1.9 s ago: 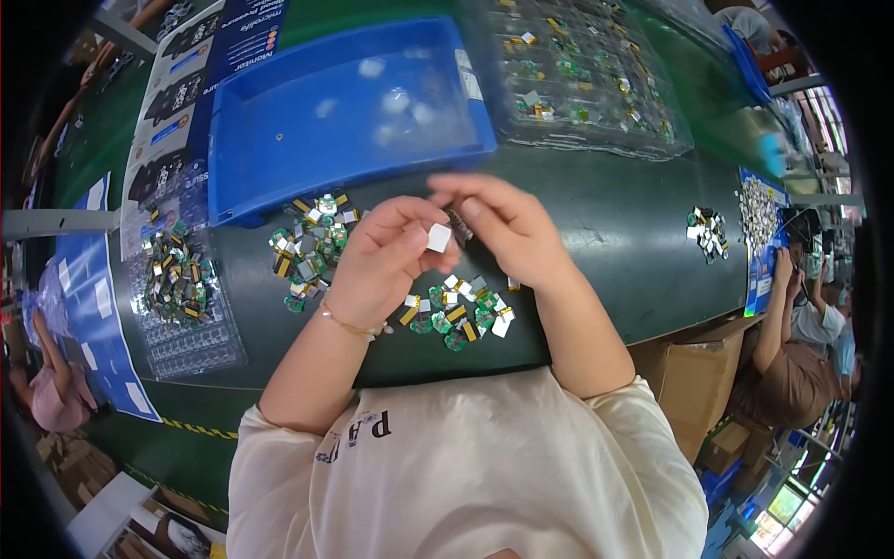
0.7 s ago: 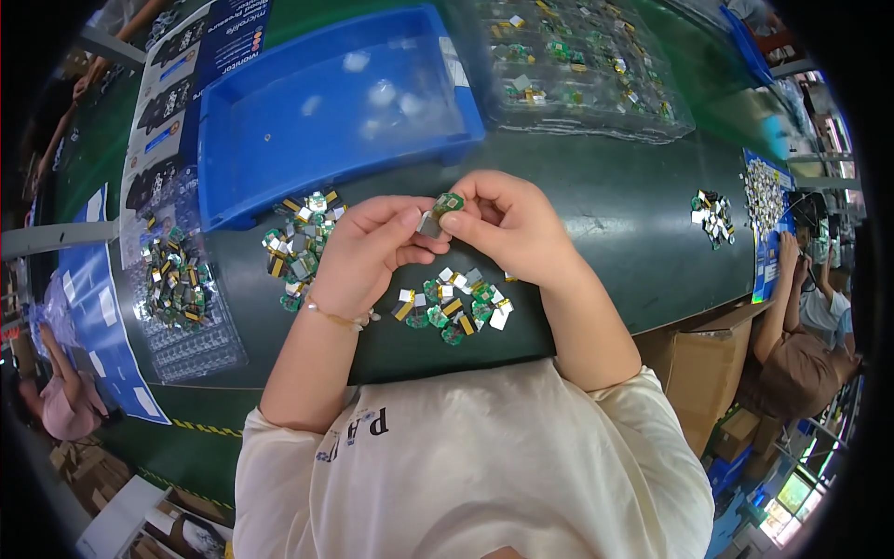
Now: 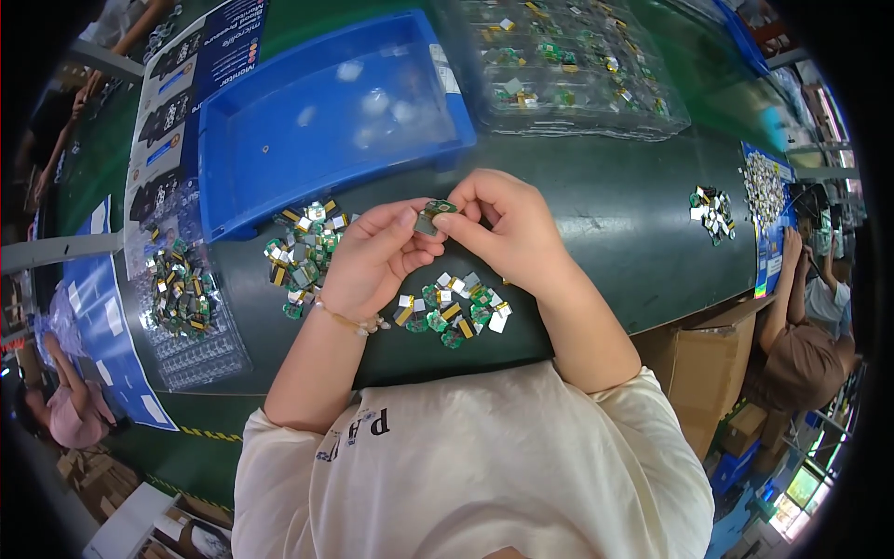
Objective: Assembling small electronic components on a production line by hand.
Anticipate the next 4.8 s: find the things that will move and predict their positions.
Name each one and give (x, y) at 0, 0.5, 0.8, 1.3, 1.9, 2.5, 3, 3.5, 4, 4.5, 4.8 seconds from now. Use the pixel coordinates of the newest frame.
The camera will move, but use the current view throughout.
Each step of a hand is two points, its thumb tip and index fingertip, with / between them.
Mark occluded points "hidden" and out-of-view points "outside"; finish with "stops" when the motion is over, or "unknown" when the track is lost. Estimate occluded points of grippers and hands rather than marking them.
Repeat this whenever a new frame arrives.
small green circuit board with display and ribbon cable: (434, 215) (433, 214) (436, 214) (437, 210) (437, 209) (421, 203) (430, 205) (392, 185) (303, 246) (281, 263) hidden
left hand: (401, 213)/(430, 205) (405, 211)/(428, 197) (405, 211)/(423, 204) (425, 226)/(427, 209) (407, 218)/(423, 210) (393, 212)/(413, 195) (413, 220)/(418, 196) (366, 198)/(383, 182) (300, 247)/(297, 236) (284, 261)/(280, 246) (307, 274)/(308, 258)
right hand: (444, 220)/(460, 217) (445, 219)/(469, 217) (446, 218)/(473, 217) (447, 215)/(473, 214) (444, 219)/(458, 207) (443, 219)/(454, 206) (448, 208)/(456, 205) (470, 205)/(475, 201) (479, 202)/(486, 199) (478, 195)/(486, 190) (463, 210)/(469, 197)

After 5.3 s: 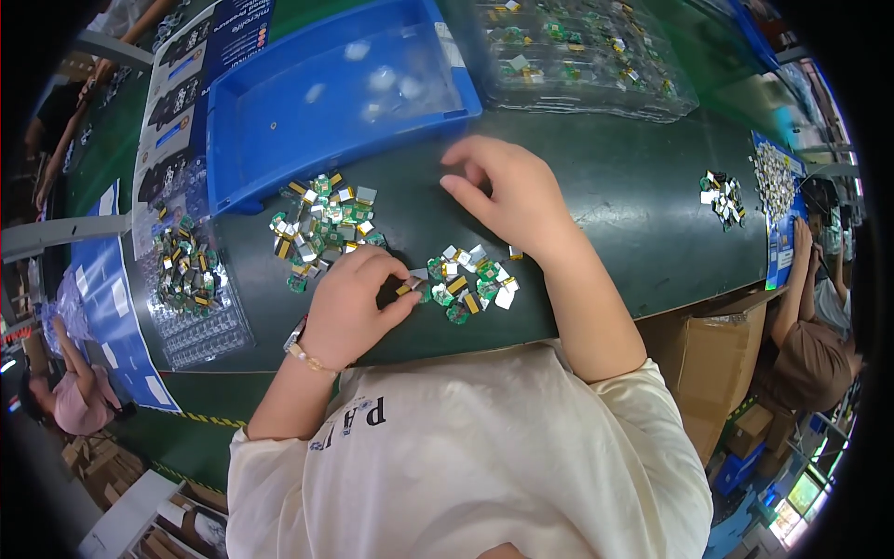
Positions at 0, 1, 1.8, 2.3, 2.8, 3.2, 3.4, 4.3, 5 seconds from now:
small green circuit board with display and ribbon cable: (409, 288) (442, 168) (420, 169) (415, 163) (434, 183) (441, 185) (442, 193) (439, 181) (436, 177)
left hand: (408, 296)/(402, 275) (420, 178)/(431, 179) (417, 188)/(417, 179) (398, 178)/(410, 168) (394, 182)/(415, 183) (426, 202)/(422, 188) (423, 200)/(426, 179) (407, 185)/(433, 175) (405, 180)/(435, 171)
right hand: (456, 182)/(458, 160) (449, 175)/(452, 173) (444, 185)/(445, 171) (464, 117)/(458, 90) (457, 184)/(445, 176) (446, 179)/(455, 175) (456, 193)/(464, 184) (444, 187)/(458, 187) (441, 186)/(458, 179)

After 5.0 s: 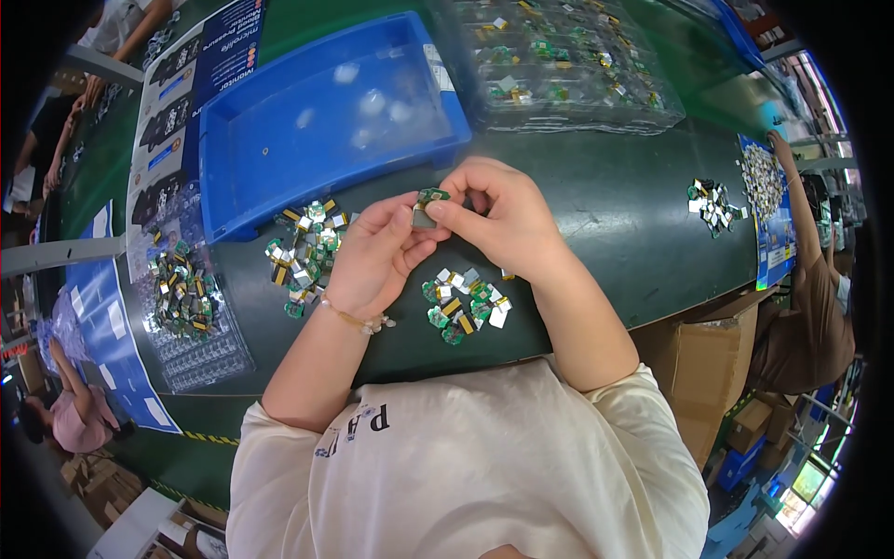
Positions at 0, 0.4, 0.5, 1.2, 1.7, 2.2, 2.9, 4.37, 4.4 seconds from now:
small green circuit board with display and ribbon cable: (427, 205) (423, 205) (422, 205) (426, 193) (412, 189) (411, 190) (297, 234) hidden hidden
left hand: (397, 207)/(426, 196) (395, 204)/(419, 191) (395, 206)/(417, 195) (406, 223)/(411, 203) (395, 216)/(408, 190) (397, 213)/(403, 187) (297, 243)/(291, 233) (386, 204)/(398, 204) (383, 203)/(396, 202)
right hand: (432, 213)/(448, 205) (431, 211)/(447, 202) (430, 210)/(448, 202) (432, 204)/(448, 186) (437, 204)/(444, 190) (439, 210)/(444, 204) (464, 201)/(475, 188) (424, 197)/(419, 177) (423, 205)/(419, 186)

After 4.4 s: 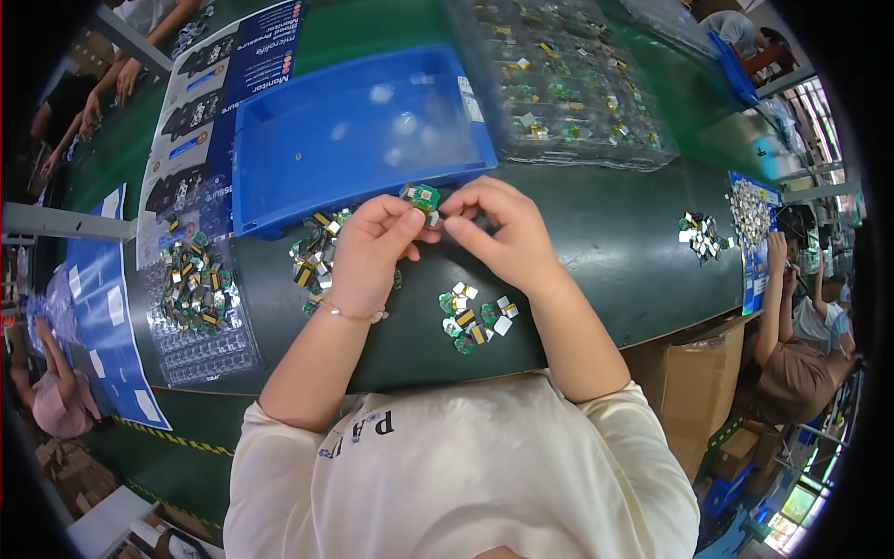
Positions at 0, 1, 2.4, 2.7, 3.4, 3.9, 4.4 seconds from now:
small green circuit board with display and ribbon cable: (425, 203) (435, 214) (453, 220) (460, 237) stops
left hand: (416, 215)/(427, 216) (422, 227)/(430, 211) (438, 234)/(437, 209) (435, 235)/(446, 222) (427, 236)/(450, 232) stops
right hand: (453, 220)/(451, 203) (453, 236)/(452, 211) (463, 225)/(463, 210) (467, 240)/(470, 235) (462, 245)/(474, 240) stops

